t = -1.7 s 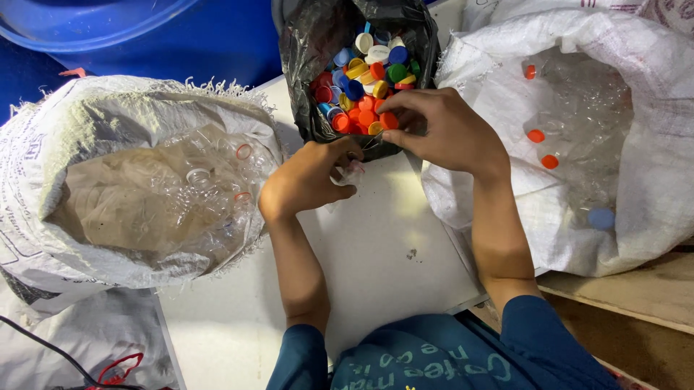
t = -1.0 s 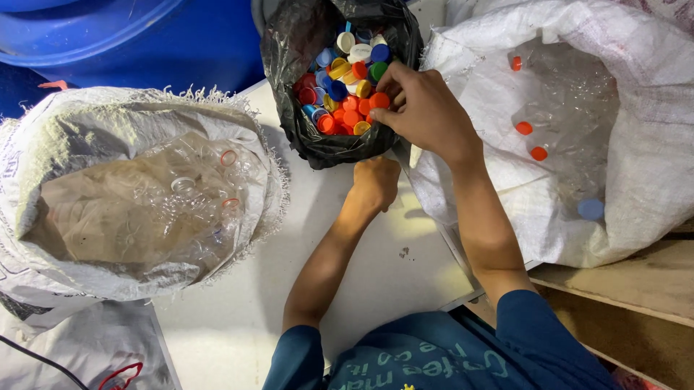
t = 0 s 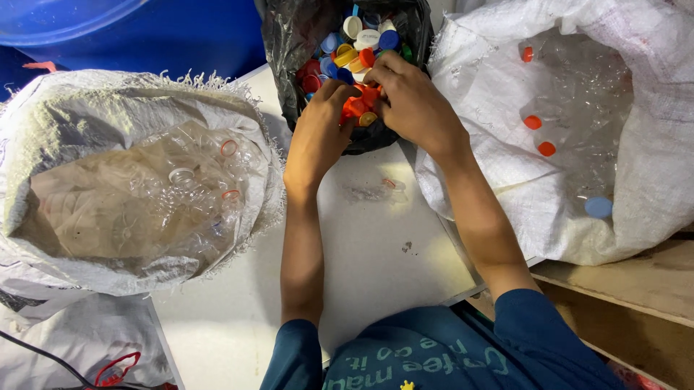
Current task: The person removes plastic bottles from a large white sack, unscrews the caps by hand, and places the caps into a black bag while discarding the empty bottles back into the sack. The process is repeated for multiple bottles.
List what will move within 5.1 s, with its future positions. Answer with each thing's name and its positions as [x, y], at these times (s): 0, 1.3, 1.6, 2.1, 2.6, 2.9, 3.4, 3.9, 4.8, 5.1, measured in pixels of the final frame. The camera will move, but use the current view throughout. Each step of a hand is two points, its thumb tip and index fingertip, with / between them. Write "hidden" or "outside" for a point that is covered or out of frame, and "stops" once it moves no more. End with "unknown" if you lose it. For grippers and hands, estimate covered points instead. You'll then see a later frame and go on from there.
clear plastic bottle with orange neck ring: [369, 192] hidden [322, 122] [272, 151] [114, 214] [80, 214] [101, 206] [120, 199] stops
orange bottle cap: [532, 121] [532, 121] [532, 121] [532, 121] [532, 121] [532, 121] [532, 121] [532, 121] [538, 112] [540, 109]
frayed white woven sack with print: [136, 184] [136, 184] [136, 184] [136, 184] [123, 196] [125, 196] [125, 195] [153, 184] stops
left hand: [352, 120]/[356, 90] [387, 187]/[392, 169] [333, 128]/[309, 113] [174, 181]/[159, 195] [44, 263]/outside [22, 272]/outside [24, 263]/outside [64, 236]/[35, 235] [472, 152]/[507, 126] [482, 154]/[508, 127]
right hand: [379, 100]/[368, 79] [367, 108]/[362, 78] [336, 137]/[316, 95] [256, 178]/[238, 143] [71, 226]/[35, 211] [51, 227]/[8, 213] [81, 241]/[17, 216] [152, 148]/[113, 150] [529, 146]/[528, 132] [543, 142]/[543, 109]

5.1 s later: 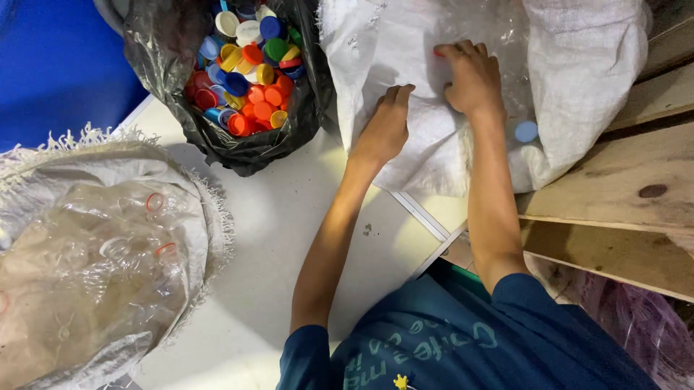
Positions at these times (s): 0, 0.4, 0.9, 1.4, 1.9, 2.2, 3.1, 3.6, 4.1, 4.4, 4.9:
crumpled clear plastic bottle: hidden [466, 61] [361, 100] [202, 169] [183, 190] [212, 196] [209, 211] [218, 237] [236, 235] [224, 247] [209, 232]
orange bottle cap: [440, 51] [458, 41] [389, 65] [212, 136] [181, 162] [212, 145] hidden hidden hidden [215, 179] [209, 153]
left hand: [396, 117]/[412, 83] [402, 105]/[402, 62] [388, 123]/[360, 92] [244, 159]/[195, 142] [222, 172]/[177, 169] [260, 203]/[187, 154] [246, 183]/[215, 158] [216, 186]/[238, 176] [234, 155]/[259, 153] [222, 166]/[256, 169] [193, 148]/[248, 164]
right hand: [453, 84]/[443, 50] [448, 49]/[460, 34] [364, 63]/[384, 64] [183, 122]/[217, 124] [157, 162]/[183, 150] [177, 156]/[199, 144] [176, 141]/[195, 135] [193, 166]/[221, 165] [196, 170]/[223, 159] [189, 191]/[212, 173] [181, 157]/[204, 150]

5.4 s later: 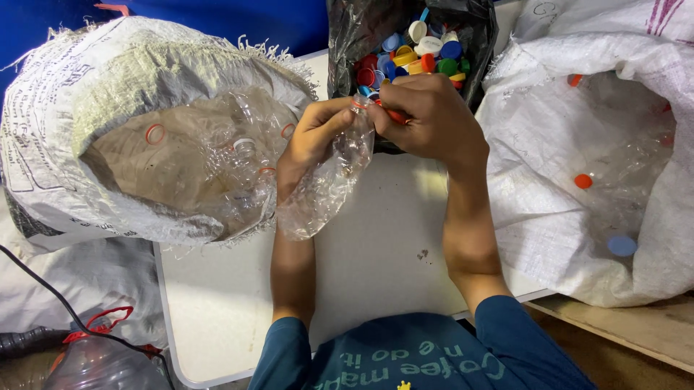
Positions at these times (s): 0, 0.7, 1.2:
crumpled clear plastic bottle: [329, 173] [365, 197] [370, 192]
orange bottle cap: [395, 115] [394, 76] [416, 72]
left hand: [351, 116]/[372, 121] [397, 188]/[404, 178] [399, 128]/[397, 108]
right hand: [371, 112]/[396, 113] [396, 81]/[402, 77] [418, 78]/[422, 66]

